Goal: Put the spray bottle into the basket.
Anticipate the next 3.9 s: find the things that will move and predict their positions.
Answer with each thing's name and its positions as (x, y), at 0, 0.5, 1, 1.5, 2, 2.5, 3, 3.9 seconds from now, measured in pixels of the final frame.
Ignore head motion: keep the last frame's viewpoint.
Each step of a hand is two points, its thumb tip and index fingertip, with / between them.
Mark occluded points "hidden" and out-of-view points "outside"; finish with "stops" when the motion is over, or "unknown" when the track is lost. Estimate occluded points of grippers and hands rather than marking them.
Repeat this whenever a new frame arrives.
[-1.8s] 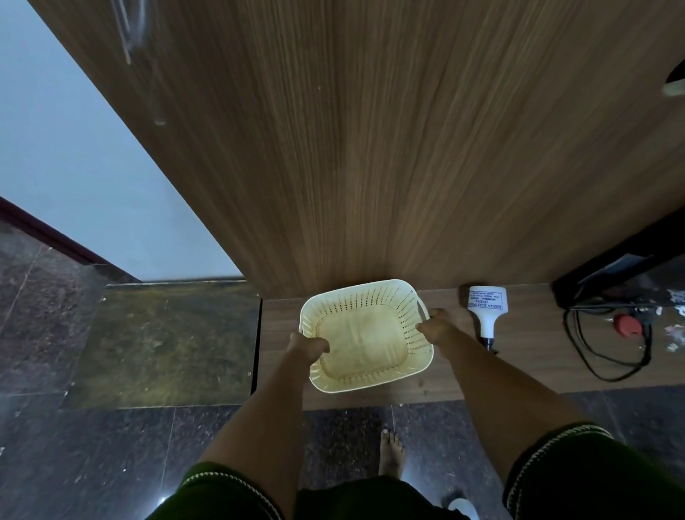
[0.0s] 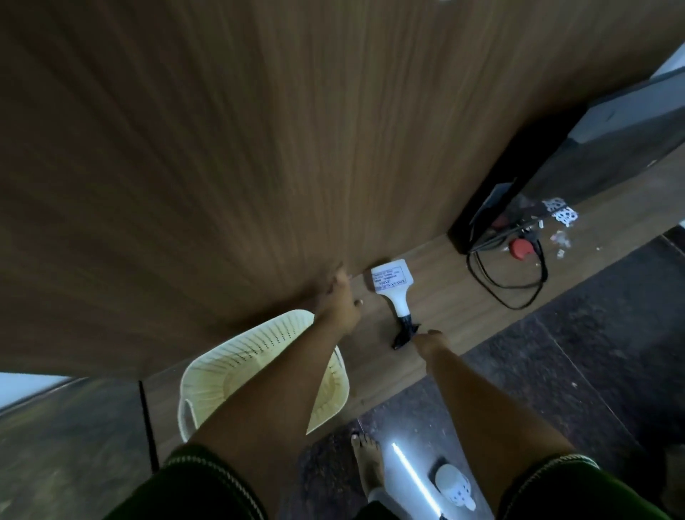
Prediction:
white spray bottle with black trigger: (395, 289) (400, 288) (389, 275) (280, 336) (226, 407) (226, 394) (239, 385) (242, 382)
left hand: (360, 297)/(341, 261) (386, 289)/(382, 257) (394, 275)/(367, 254) (292, 357)/(253, 349) (194, 426)/(193, 399) (188, 414)/(193, 396) (205, 398)/(200, 379) (187, 425)/(178, 385)
right hand: (416, 338)/(429, 334) (412, 337)/(404, 331) (424, 315)/(423, 305) (324, 300)/(312, 273) (217, 394)/(202, 371) (215, 382)/(211, 386) (235, 371)/(218, 352) (249, 390)/(249, 352)

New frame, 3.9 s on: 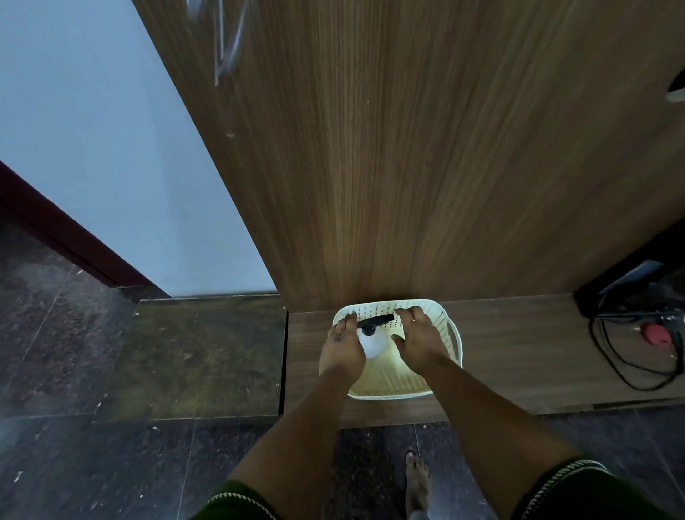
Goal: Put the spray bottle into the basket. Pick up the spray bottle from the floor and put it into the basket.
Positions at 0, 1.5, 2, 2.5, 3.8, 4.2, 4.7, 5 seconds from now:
white spray bottle with black trigger: hidden outside outside outside outside outside (295, 431) (406, 366)
left hand: (352, 338)/(349, 312) outside outside outside outside outside (302, 421)/(275, 402) (414, 360)/(384, 350)
right hand: (395, 336)/(399, 310) outside outside outside outside outside/(40, 514) (354, 361)/(358, 360) (456, 303)/(449, 305)

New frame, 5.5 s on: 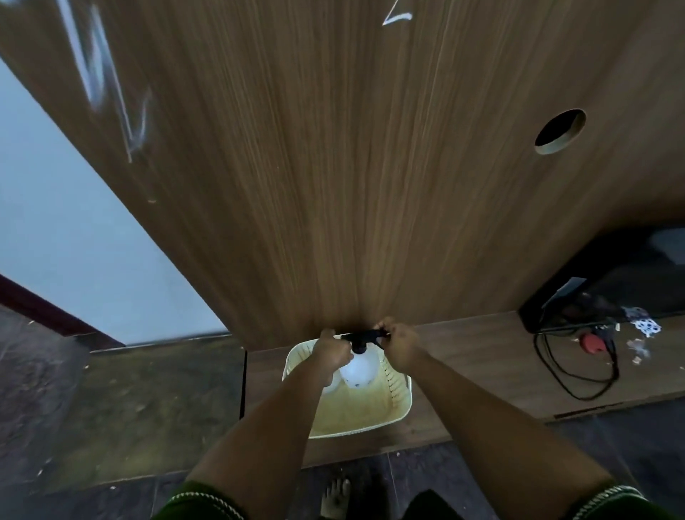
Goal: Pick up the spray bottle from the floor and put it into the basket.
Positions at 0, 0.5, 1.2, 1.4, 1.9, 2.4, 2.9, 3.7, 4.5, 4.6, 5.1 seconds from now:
white spray bottle with black trigger: (360, 363) (371, 366) (372, 368) (372, 369) (365, 365) stops
left hand: (349, 346)/(347, 339) (362, 364)/(373, 361) (369, 363)/(370, 353) (369, 364)/(366, 355) (344, 377)/(327, 356) (170, 498)/(126, 488) unknown
right hand: (385, 339)/(380, 335) (384, 351)/(378, 346) (396, 353)/(386, 342) (397, 350)/(391, 341) (381, 362)/(380, 349) (236, 446)/(243, 417) outside unknown

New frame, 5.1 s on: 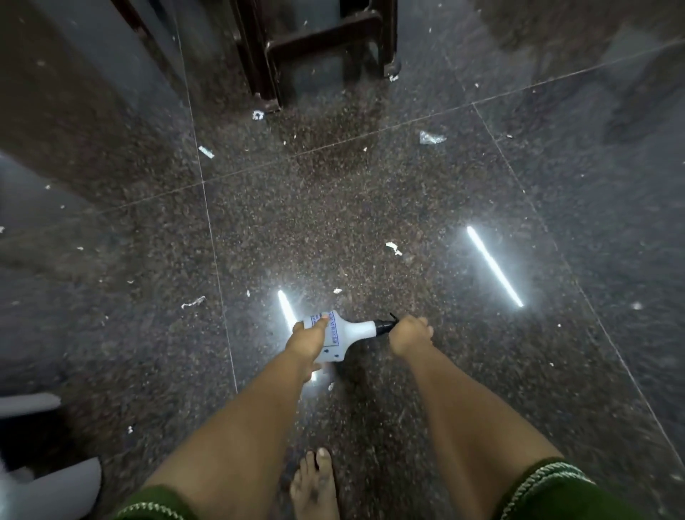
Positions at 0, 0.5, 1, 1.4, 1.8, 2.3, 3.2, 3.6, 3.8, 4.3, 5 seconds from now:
white spray bottle with black trigger: (339, 335) (358, 253) hidden hidden hidden hidden hidden hidden hidden hidden hidden
left hand: (325, 314)/(317, 325) (301, 208)/(293, 239) unknown
right hand: (397, 328)/(404, 324) (541, 249)/(513, 239) unknown

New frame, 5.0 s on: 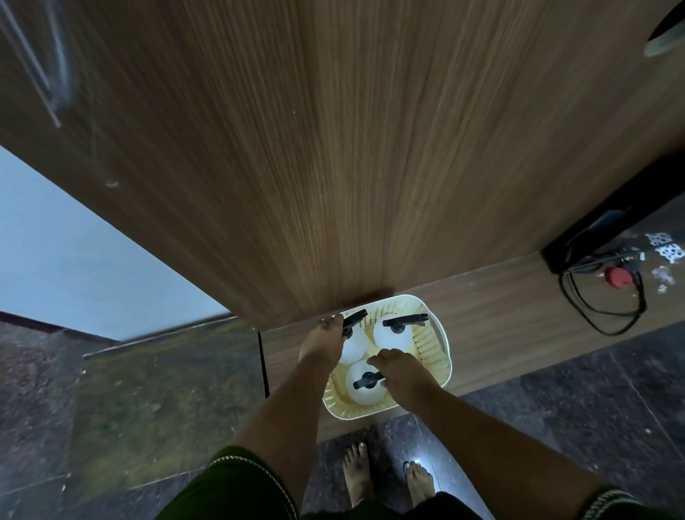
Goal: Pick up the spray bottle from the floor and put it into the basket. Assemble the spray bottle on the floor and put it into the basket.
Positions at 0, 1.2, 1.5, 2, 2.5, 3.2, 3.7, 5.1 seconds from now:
white bottle body with blue dots: hidden hidden hidden (493, 489) (493, 489) (493, 489) (494, 486) (498, 455)
left hand: (342, 332)/(339, 327) (371, 336)/(361, 298) (403, 342)/(395, 301) (508, 389)/(504, 343) outside outside/(538, 514) outside/(504, 473) (521, 484)/(508, 456)
right hand: (386, 378)/(372, 359) (429, 341)/(449, 324) (466, 353)/(486, 337) (578, 438)/(605, 426) outside outside outside outside

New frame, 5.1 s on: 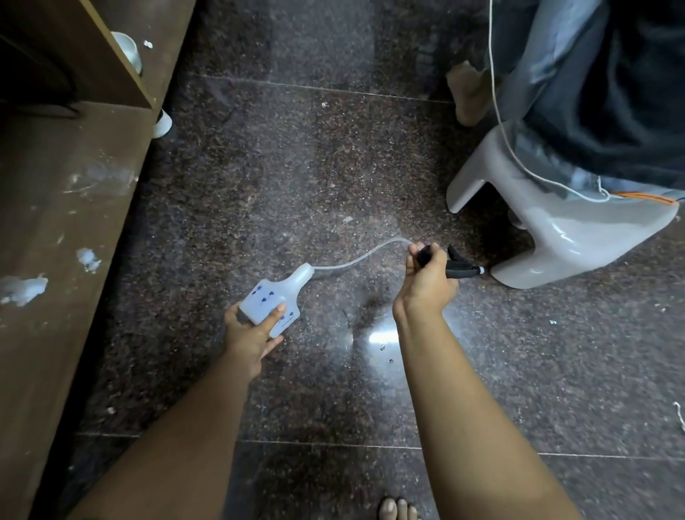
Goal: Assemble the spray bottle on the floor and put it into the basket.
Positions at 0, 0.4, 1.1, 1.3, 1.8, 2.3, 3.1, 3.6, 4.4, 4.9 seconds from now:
white bottle body with blue dots: (274, 302) (276, 304) (276, 310) (266, 313) (266, 311) (269, 310) (254, 309) (249, 226) (251, 150) (211, 88)
black spray trigger head with tube: (449, 264) (451, 256) (436, 259) (445, 254) (427, 249) (382, 257) (333, 215) (384, 114) outside outside
left hand: (283, 308)/(249, 299) (283, 311)/(249, 299) (279, 324)/(248, 304) (268, 326)/(235, 307) (267, 323)/(235, 305) (263, 326)/(236, 300) (225, 349)/(184, 296) (156, 211)/(39, 97) unknown
right hand: (429, 248)/(429, 250) (430, 241)/(428, 241) (413, 247)/(415, 251) (422, 243)/(423, 246) (400, 241)/(400, 242) (359, 257)/(359, 261) (307, 241)/(321, 235) outside/(345, 100) outside unknown

